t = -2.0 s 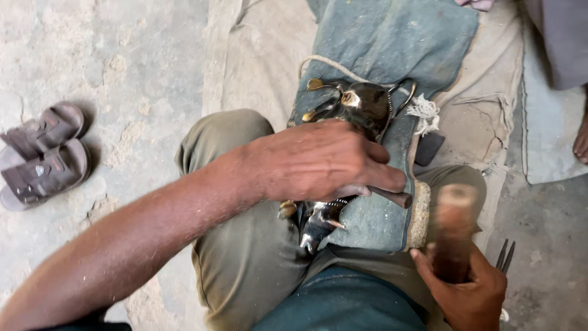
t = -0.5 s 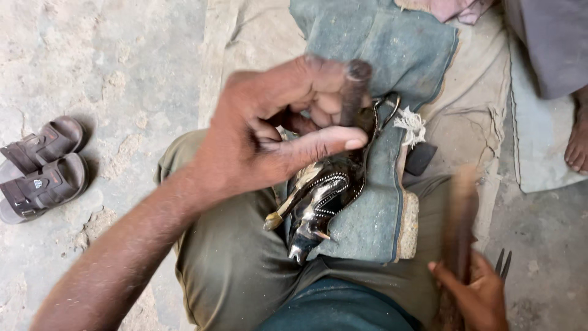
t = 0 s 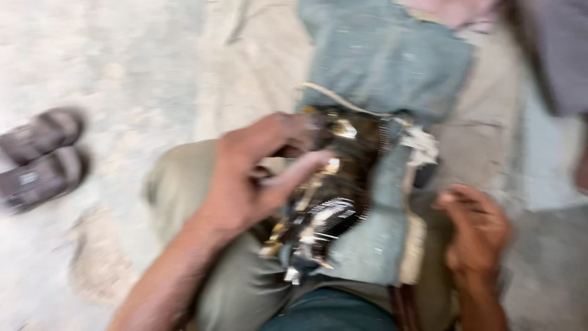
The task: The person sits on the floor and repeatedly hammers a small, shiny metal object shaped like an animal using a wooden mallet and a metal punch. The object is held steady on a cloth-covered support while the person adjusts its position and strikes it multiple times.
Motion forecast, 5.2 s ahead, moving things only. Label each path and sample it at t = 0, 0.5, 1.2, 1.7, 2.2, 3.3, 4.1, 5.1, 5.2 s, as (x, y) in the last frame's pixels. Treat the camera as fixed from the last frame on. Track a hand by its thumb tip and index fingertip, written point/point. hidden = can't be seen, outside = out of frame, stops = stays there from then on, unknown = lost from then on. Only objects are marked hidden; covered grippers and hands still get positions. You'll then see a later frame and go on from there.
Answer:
shiny brass bull figurine: (331, 188) (336, 184) (353, 191) (342, 188) (343, 192) (344, 192) (361, 181) stops
metal punch: (308, 138) (319, 140) (312, 172) (299, 176) (308, 232) (302, 224) (377, 221) (427, 219) (427, 224)
wooden mallet stick: (404, 305) hidden hidden hidden hidden hidden (393, 276) (532, 301) (469, 269)
left hand: (319, 161)/(308, 141) (329, 146)/(319, 136) (328, 168)/(315, 173) (317, 179)/(306, 162) (336, 250)/(319, 200) (325, 239)/(319, 217) (374, 229)/(384, 209) (407, 232)/(445, 213) (406, 234)/(451, 215)
right hand: (443, 201)/(452, 190) (365, 226)/(381, 180) (339, 260)/(382, 188) (373, 239)/(380, 179) (402, 259)/(406, 221) (374, 206)/(371, 186) (369, 187)/(378, 169) (459, 294)/(463, 286) (462, 300)/(467, 298)

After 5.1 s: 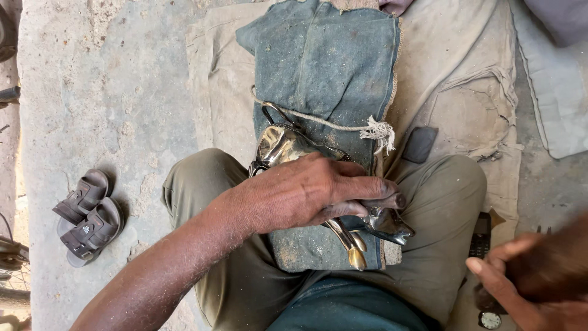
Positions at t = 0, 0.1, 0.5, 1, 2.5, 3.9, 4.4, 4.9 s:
metal punch: (381, 201) (378, 207) (372, 207) (382, 215) (291, 164) (266, 194) (285, 197) (269, 131)
wooden mallet stick: (547, 267) (479, 241) (482, 236) (560, 290) (485, 232) hidden hidden (382, 272)
left hand: (364, 219)/(398, 192) (362, 221)/(398, 194) (360, 221)/(388, 197) (359, 220)/(401, 204) (309, 195)/(310, 170) (286, 215)/(274, 199) (299, 218)/(285, 206) (264, 143)/(259, 140)
right hand: (477, 270)/(481, 261) (487, 276)/(494, 273) (494, 261)/(498, 249) (490, 279)/(494, 263) (454, 269)/(470, 250) (443, 291)/(426, 298) (432, 259)/(421, 269) (391, 225)/(406, 189)

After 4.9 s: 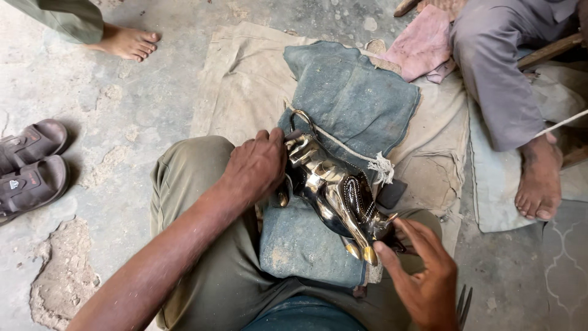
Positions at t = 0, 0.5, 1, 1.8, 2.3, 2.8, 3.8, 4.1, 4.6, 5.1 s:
shiny brass bull figurine: (333, 186) (328, 194) (317, 201) (303, 199) (312, 191) (326, 192) (307, 170) (335, 179) (321, 179) (336, 200)
metal punch: (290, 136) (280, 116) (336, 115) (280, 155) (286, 193) (309, 226) (276, 206) (347, 216) (274, 197) (327, 211)
wooden mallet stick: (360, 291) (360, 291) (360, 291) (360, 291) (360, 291) (381, 220) (394, 210) (393, 216) (402, 227) (412, 231)
left hand: (283, 145)/(276, 141) (282, 130)/(272, 130) (316, 123)/(318, 115) (269, 168)/(272, 153) (296, 222)/(298, 189) (333, 246)/(326, 221) (292, 201)/(303, 191) (353, 225)/(358, 225) (282, 200)/(293, 199) (328, 214)/(335, 209)
right hand: (382, 245)/(400, 216) (365, 262)/(377, 235) (351, 277)/(353, 259) (554, 311)/(537, 259) (368, 205)/(368, 193) (346, 204)/(349, 190) (372, 241)/(378, 220) (374, 239)/(381, 226) (379, 272)/(384, 246) (382, 271)/(391, 235)

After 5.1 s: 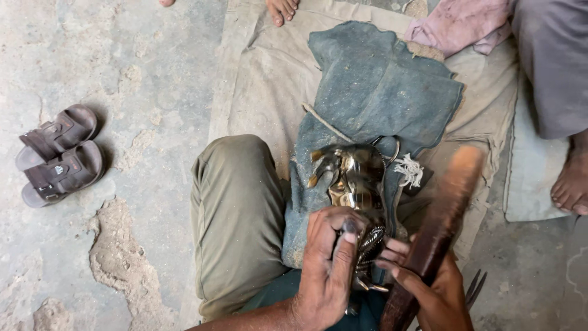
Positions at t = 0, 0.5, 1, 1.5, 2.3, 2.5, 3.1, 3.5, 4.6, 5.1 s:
shiny brass bull figurine: (358, 207) (363, 219) stops
metal punch: (349, 230) (344, 186) (377, 187) (388, 198) (385, 202) (383, 206) (379, 205) (376, 207) (367, 208) (368, 214)
wooden mallet stick: (434, 239) (519, 221) (522, 174) (487, 183) (562, 177) (542, 176) (489, 205) (492, 200) (500, 192) (556, 153)
left hand: (349, 234)/(356, 228) (342, 198)/(347, 190) (371, 215)/(380, 181) (378, 221)/(390, 186) (372, 225)/(389, 193) (369, 226)/(387, 194) (365, 229)/(382, 199) (363, 230)/(375, 200) (357, 234)/(370, 201) (357, 237)/(371, 206)
right hand: (398, 270)/(411, 235) (466, 269)/(486, 239) (495, 238)/(503, 217) (510, 230)/(505, 202) (525, 242)/(529, 212) (518, 237)/(519, 206) (529, 239)/(525, 218) (536, 234)/(535, 206) (558, 232)/(538, 201) (566, 231)/(551, 201)

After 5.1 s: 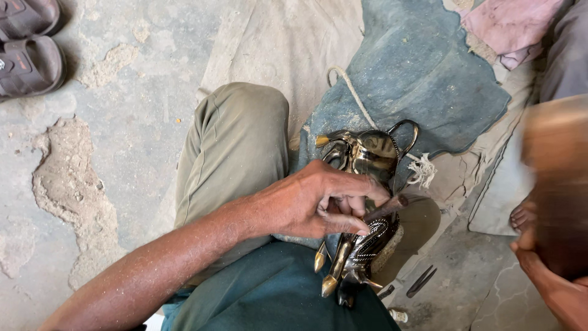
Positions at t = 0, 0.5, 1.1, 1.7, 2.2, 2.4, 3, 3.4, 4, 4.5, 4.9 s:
shiny brass bull figurine: (366, 210) (366, 210) (366, 210) (366, 210) (366, 210) (366, 210) (359, 205) (357, 181) stops
metal punch: (385, 210) (386, 212) (382, 206) (381, 217) (382, 219) (380, 225) (318, 265) (308, 218) (263, 144) (362, 155) (375, 183)
wooden mallet stick: (560, 188) (520, 209) (552, 183) (487, 217) (498, 205) (548, 270) (386, 284) (377, 284) (365, 283) (430, 253) (477, 278)
left hand: (368, 231)/(389, 202) (368, 231)/(390, 201) (367, 233)/(383, 202) (369, 241)/(387, 206) (366, 246)/(382, 214) (365, 246)/(385, 214) (333, 281)/(327, 254) (317, 231)/(312, 221) (250, 171)/(271, 138) (343, 189)/(351, 172) (351, 202)/(383, 171)
right hand: (530, 255)/(526, 226) (531, 242)/(525, 230) (514, 246)/(517, 230) (512, 249)/(521, 229) (513, 251)/(526, 233) (508, 249)/(523, 231) (383, 273)/(398, 257) (329, 241)/(353, 226) (385, 250)/(405, 228) (399, 273)/(427, 242) (436, 272)/(466, 253)

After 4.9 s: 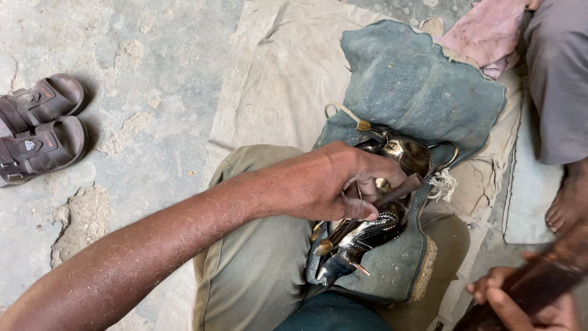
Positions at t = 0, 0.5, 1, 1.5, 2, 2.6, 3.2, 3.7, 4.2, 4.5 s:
metal punch: (395, 194) (400, 199) (393, 206) (393, 211) (404, 199) (411, 207) (413, 219) (414, 221) (413, 222) (408, 218)
wooden mallet stick: (533, 287) (559, 268) (551, 238) (556, 287) (483, 233) (520, 245) (520, 267) (505, 286) (519, 255) (464, 238)
left hand: (375, 218)/(400, 181) (374, 221)/(409, 188) (369, 223)/(399, 196) (369, 227)/(402, 199) (376, 226)/(411, 193) (376, 207)/(414, 187) (372, 211)/(421, 201) (383, 203)/(421, 202) (379, 207)/(419, 203) (375, 207)/(417, 200)
right hand: (485, 290)/(511, 263) (487, 272)/(512, 251) (479, 286)/(498, 264) (480, 284)/(498, 259) (461, 286)/(476, 263) (446, 284)/(463, 266) (457, 277)/(482, 262) (457, 282)/(475, 266) (455, 277)/(470, 258) (456, 275)/(468, 256)

